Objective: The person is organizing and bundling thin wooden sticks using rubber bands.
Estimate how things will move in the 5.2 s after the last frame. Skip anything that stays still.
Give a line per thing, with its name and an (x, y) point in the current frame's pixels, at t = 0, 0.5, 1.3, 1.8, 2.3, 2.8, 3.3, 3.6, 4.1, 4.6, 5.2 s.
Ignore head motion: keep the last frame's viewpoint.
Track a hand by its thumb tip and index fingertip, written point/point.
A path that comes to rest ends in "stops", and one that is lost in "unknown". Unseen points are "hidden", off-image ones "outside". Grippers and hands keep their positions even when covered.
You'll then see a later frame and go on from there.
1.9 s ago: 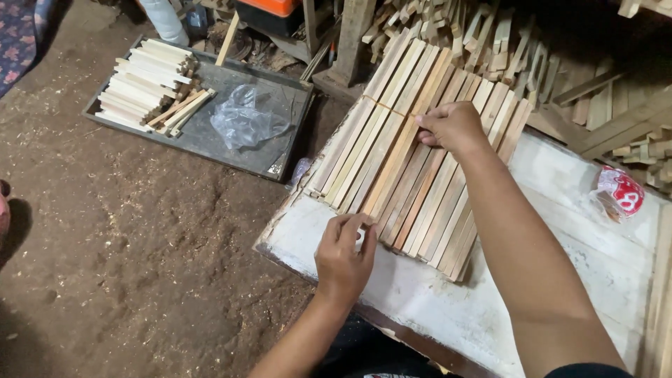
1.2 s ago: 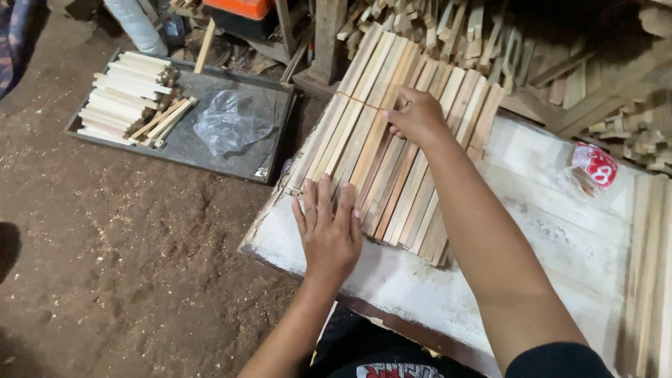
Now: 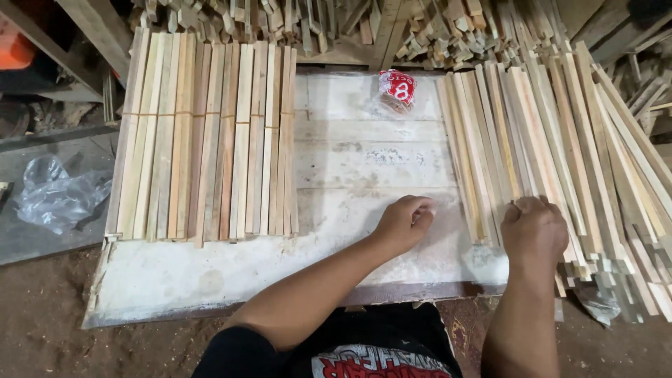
pale wooden stick bundle with a dark knot: hidden (386, 151) (370, 177) (369, 177) (371, 177) (364, 166) (374, 171) (378, 163) (361, 171) (354, 174) (363, 180)
left hand: (430, 212)/(434, 203) (391, 178)/(393, 172) (368, 169)/(375, 169) (366, 168)/(368, 168) (371, 170)/(371, 169) (367, 154)/(374, 150) (375, 156)/(384, 154) (381, 159)/(392, 152) (359, 144)/(372, 141) (345, 142)/(362, 150) (359, 148)/(373, 161)
right hand: (520, 208)/(519, 203) (409, 232)/(411, 225) (506, 207)/(515, 206) (410, 213)/(413, 196) (391, 225)/(391, 209) (374, 245)/(378, 213) (370, 288)/(393, 216) (386, 255)/(376, 253) (383, 263)/(376, 271) (397, 204)/(401, 201) (397, 104)/(393, 104)

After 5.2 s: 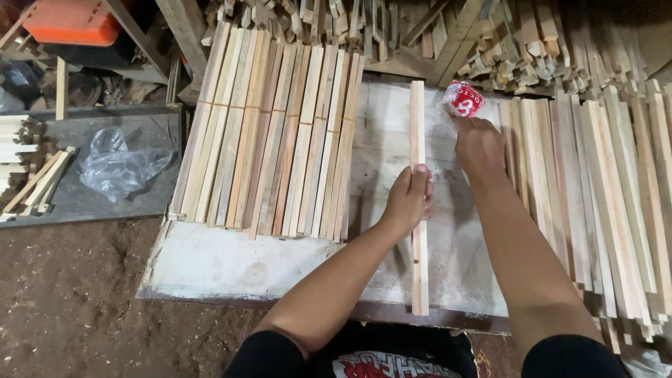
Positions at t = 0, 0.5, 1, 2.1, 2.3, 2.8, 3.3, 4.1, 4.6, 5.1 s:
pale wooden stick bundle with a dark knot: (419, 196) (419, 199) (423, 201) (438, 219) (439, 223) (428, 204) (435, 209) (435, 214) (451, 193) (475, 180)
red and clear rubber band packet: (462, 103) (473, 111) (470, 118) stops
tan rubber band: hidden hidden (445, 171) (466, 151) (470, 147) (452, 138) (454, 134) (451, 158) (461, 156) (472, 154)
left hand: (421, 164)/(432, 178) (422, 167)/(433, 180) (441, 181)/(440, 187) (453, 191)/(460, 213) (455, 192)/(462, 215) (432, 171)/(445, 189) (446, 180)/(448, 203) (445, 186)/(455, 205) (451, 189)/(456, 210) (458, 203)/(463, 221)
right hand: (461, 124)/(456, 123) (471, 138)/(473, 138) (460, 177)/(456, 180) (483, 118)/(482, 114) (467, 122)/(470, 108) (493, 141)/(515, 115) (450, 94)/(495, 51) (470, 121)/(442, 125) (471, 144)/(455, 149) (500, 137)/(477, 141)

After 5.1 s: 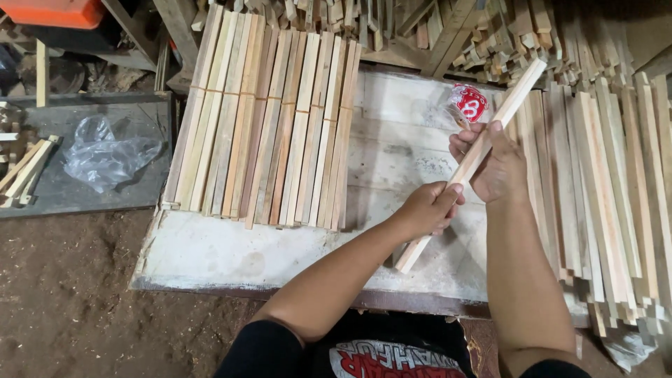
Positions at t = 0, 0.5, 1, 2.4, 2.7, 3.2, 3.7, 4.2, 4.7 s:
pale wooden stick bundle with a dark knot: (471, 165) (465, 163) (457, 163) (276, 114) (274, 114) (263, 119) stops
tan rubber band: (468, 138) (478, 136) hidden (278, 91) (275, 92) (266, 99) stops
left hand: (456, 186)/(461, 205) (453, 184)/(458, 203) (450, 180)/(456, 202) (249, 207)/(233, 197) (248, 204)/(238, 198) (255, 205)/(243, 200) (463, 246)/(456, 233) (488, 243)/(489, 235) (488, 234)/(489, 228)
right hand: (497, 121)/(475, 126) (498, 117)/(473, 119) (471, 140)/(454, 142) (252, 94)/(270, 89) (252, 95)/(266, 87) (288, 124)/(288, 111) (596, 242)/(628, 239) (632, 265)/(615, 267) (599, 265)/(597, 270)

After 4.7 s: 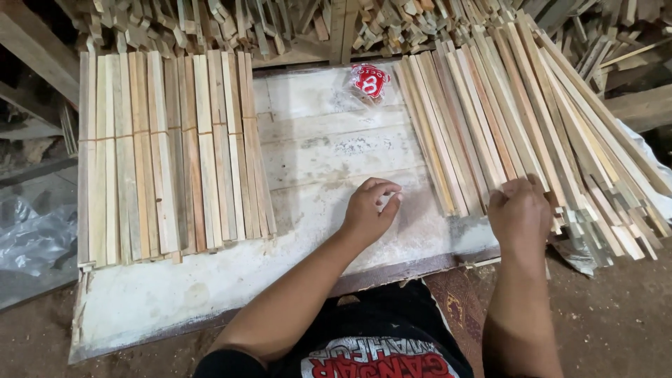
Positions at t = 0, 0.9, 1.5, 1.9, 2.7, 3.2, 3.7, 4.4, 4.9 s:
bundle of pinkish wooden sticks: hidden (353, 184) (340, 166) (323, 156) (322, 153) (322, 150) (321, 167) (329, 173) (328, 171)
red and clear rubber band packet: (366, 84) (366, 84) (366, 84) (366, 84) (366, 84) (366, 84) (366, 84) (365, 76) (338, 82)
left hand: (399, 196)/(402, 190) (349, 170)/(352, 167) (336, 155)/(339, 157) (322, 148)/(325, 142) (324, 147)/(322, 137) (323, 141)/(326, 134) (319, 151)/(324, 145) (326, 155)/(327, 148) (338, 157)/(334, 151)
right hand: (502, 193)/(501, 198) (449, 214)/(456, 206) (380, 234)/(376, 231) (364, 241)/(363, 216) (368, 252)/(364, 229) (361, 257)/(356, 244) (371, 126)/(364, 118) (374, 99)/(377, 100) (349, 163)/(346, 165)

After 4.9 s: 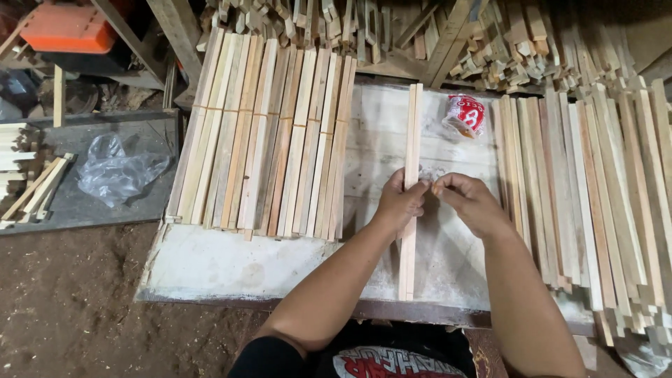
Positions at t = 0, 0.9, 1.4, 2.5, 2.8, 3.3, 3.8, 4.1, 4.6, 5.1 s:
bundle of pinkish wooden sticks: (411, 192) (415, 200) (419, 204) (427, 196) (426, 199) (437, 203) (433, 201) (425, 197) (421, 201) (486, 169)
tan rubber band: (432, 186) (440, 178) (444, 173) (439, 132) (438, 121) (462, 122) (449, 142) (460, 144) (478, 147) (498, 151)
left hand: (427, 182)/(422, 174) (427, 181)/(425, 180) (428, 186)/(433, 186) (433, 184)/(442, 185) (430, 188)/(440, 188) (445, 194)/(452, 197) (442, 192)/(449, 202) (435, 185)/(437, 200) (430, 185)/(435, 201) (457, 212)/(463, 225)
right hand: (437, 191)/(434, 193) (484, 178)/(488, 171) (458, 181)/(451, 157) (490, 116)/(487, 104) (452, 101)/(480, 73) (450, 91)/(448, 83) (464, 107)/(431, 125) (431, 140)/(418, 153) (424, 158)/(411, 166) (516, 114)/(505, 125)

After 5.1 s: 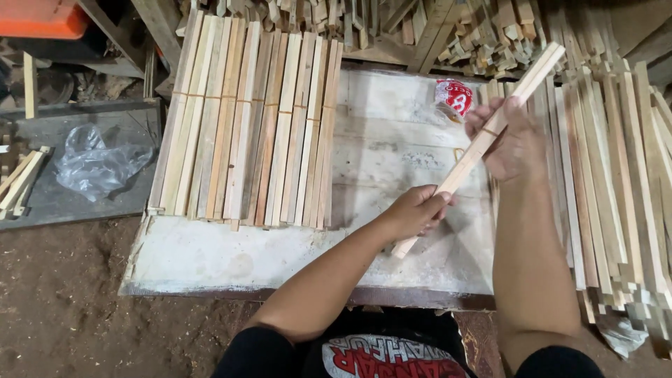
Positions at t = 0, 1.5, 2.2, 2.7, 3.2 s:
bundle of pinkish wooden sticks: (478, 151) (460, 154) (290, 127) (238, 120) (242, 121)
tan rubber band: (489, 132) hidden (289, 110) (235, 101) (240, 100)
left hand: (449, 196)/(454, 208) (441, 194)/(442, 213) (288, 245)/(273, 218) (238, 218)/(228, 213) (251, 209)/(236, 180)
right hand: (508, 94)/(496, 106) (461, 146)/(444, 154) (293, 103)/(303, 97) (239, 100)/(256, 95) (249, 99)/(257, 75)

